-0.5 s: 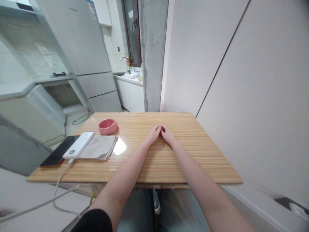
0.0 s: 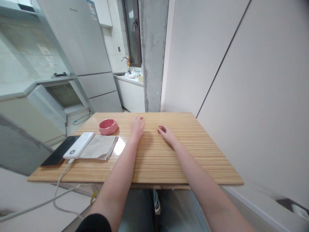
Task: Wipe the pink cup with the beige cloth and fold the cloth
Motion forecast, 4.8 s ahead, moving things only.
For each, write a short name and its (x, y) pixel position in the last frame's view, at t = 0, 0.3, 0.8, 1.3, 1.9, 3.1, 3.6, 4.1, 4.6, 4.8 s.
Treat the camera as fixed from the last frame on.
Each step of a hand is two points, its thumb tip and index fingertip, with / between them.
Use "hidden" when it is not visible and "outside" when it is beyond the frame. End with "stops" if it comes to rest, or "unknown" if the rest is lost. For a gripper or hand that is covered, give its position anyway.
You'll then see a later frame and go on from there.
pink cup: (109, 126) (107, 126) (121, 118) (158, 127) (158, 128) hidden hidden (155, 126) (146, 123) (149, 124)
beige cloth: (99, 147) (99, 147) (99, 147) (99, 147) (99, 147) (153, 129) (163, 127) (160, 126) (155, 123) (156, 127)
left hand: (143, 121)/(144, 121) (119, 125)/(115, 122) (127, 122)/(126, 116) (161, 134)/(165, 130) (162, 137)/(165, 130) (155, 124)/(152, 123) unknown
right hand: (158, 131)/(157, 128) (158, 132)/(156, 130) (158, 131)/(157, 130) (164, 123)/(163, 120) (164, 124)/(162, 122) (154, 130)/(155, 123) (162, 132)/(159, 130) (159, 134)/(155, 132) (156, 133)/(151, 128) (151, 135)/(148, 131)

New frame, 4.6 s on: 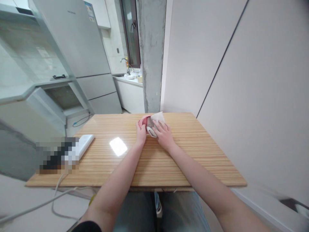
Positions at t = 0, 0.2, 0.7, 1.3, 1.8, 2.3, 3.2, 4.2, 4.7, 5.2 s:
pink cup: (147, 124) (150, 125) (151, 124) (152, 125) (153, 125) (157, 124) (152, 125) (151, 125) (151, 125) (154, 125)
beige cloth: (155, 124) (156, 128) (158, 129) (158, 131) (158, 132) (162, 131) (158, 132) (154, 134) (154, 134) (157, 135)
left hand: (145, 124)/(143, 120) (148, 124)/(146, 120) (149, 126)/(148, 117) (152, 125)/(149, 120) (153, 126)/(150, 120) (158, 127)/(147, 119) (153, 125)/(148, 120) (152, 126)/(146, 120) (151, 126)/(145, 119) (156, 127)/(147, 120)
right hand: (157, 134)/(152, 129) (152, 137)/(149, 132) (151, 135)/(150, 135) (153, 135)/(151, 134) (153, 136)/(151, 136) (157, 134)/(154, 132) (155, 134)/(152, 134) (154, 136)/(150, 134) (154, 137)/(151, 136) (156, 136)/(153, 134)

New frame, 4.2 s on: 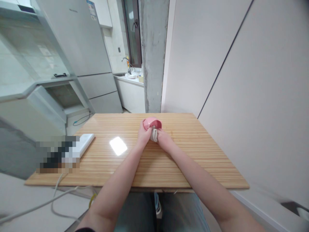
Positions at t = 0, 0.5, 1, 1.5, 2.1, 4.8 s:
beige cloth: (155, 134) (154, 134) (158, 135) (158, 135) (159, 135) (163, 127)
left hand: (153, 126)/(147, 120) (151, 126)/(146, 119) (157, 127)/(147, 120) (156, 126)/(147, 120) (157, 127)/(150, 121) (153, 123)/(157, 122)
right hand: (155, 136)/(151, 134) (155, 137)/(152, 136) (156, 136)/(153, 134) (156, 136)/(151, 133) (156, 137)/(152, 134) (162, 132)/(158, 125)

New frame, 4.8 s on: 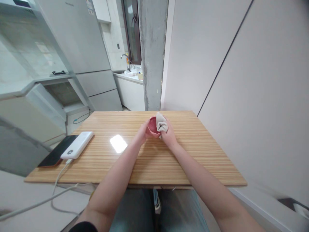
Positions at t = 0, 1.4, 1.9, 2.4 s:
beige cloth: (162, 124) (155, 129) (156, 128) (158, 126)
right hand: (161, 130)/(157, 123) (155, 135)/(152, 130) (154, 134)/(151, 132) (155, 133)/(150, 128)

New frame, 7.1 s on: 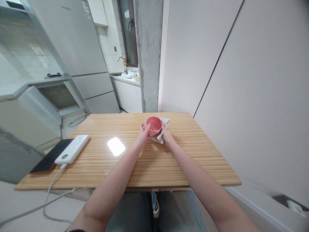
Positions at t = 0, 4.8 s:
pink cup: (153, 126) (143, 125)
beige cloth: (161, 132) (156, 138)
left hand: (150, 123)/(146, 122) (134, 123)/(137, 121)
right hand: (161, 123)/(157, 125) (160, 125)/(156, 133)

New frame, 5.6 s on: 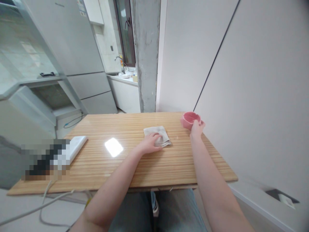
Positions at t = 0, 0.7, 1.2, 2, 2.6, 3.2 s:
beige cloth: (158, 135) (158, 136) (159, 135) (157, 138) (152, 134) (151, 132)
left hand: (163, 148)/(163, 137) (162, 146)/(162, 139) (161, 144)/(160, 140) (148, 129)/(147, 131) (132, 129)/(132, 131) (131, 127)/(133, 131)
right hand: (194, 121)/(197, 119) (182, 122)/(195, 118) (182, 124)/(194, 120) (162, 131)/(163, 128) (167, 132)/(168, 124) (165, 131)/(169, 124)

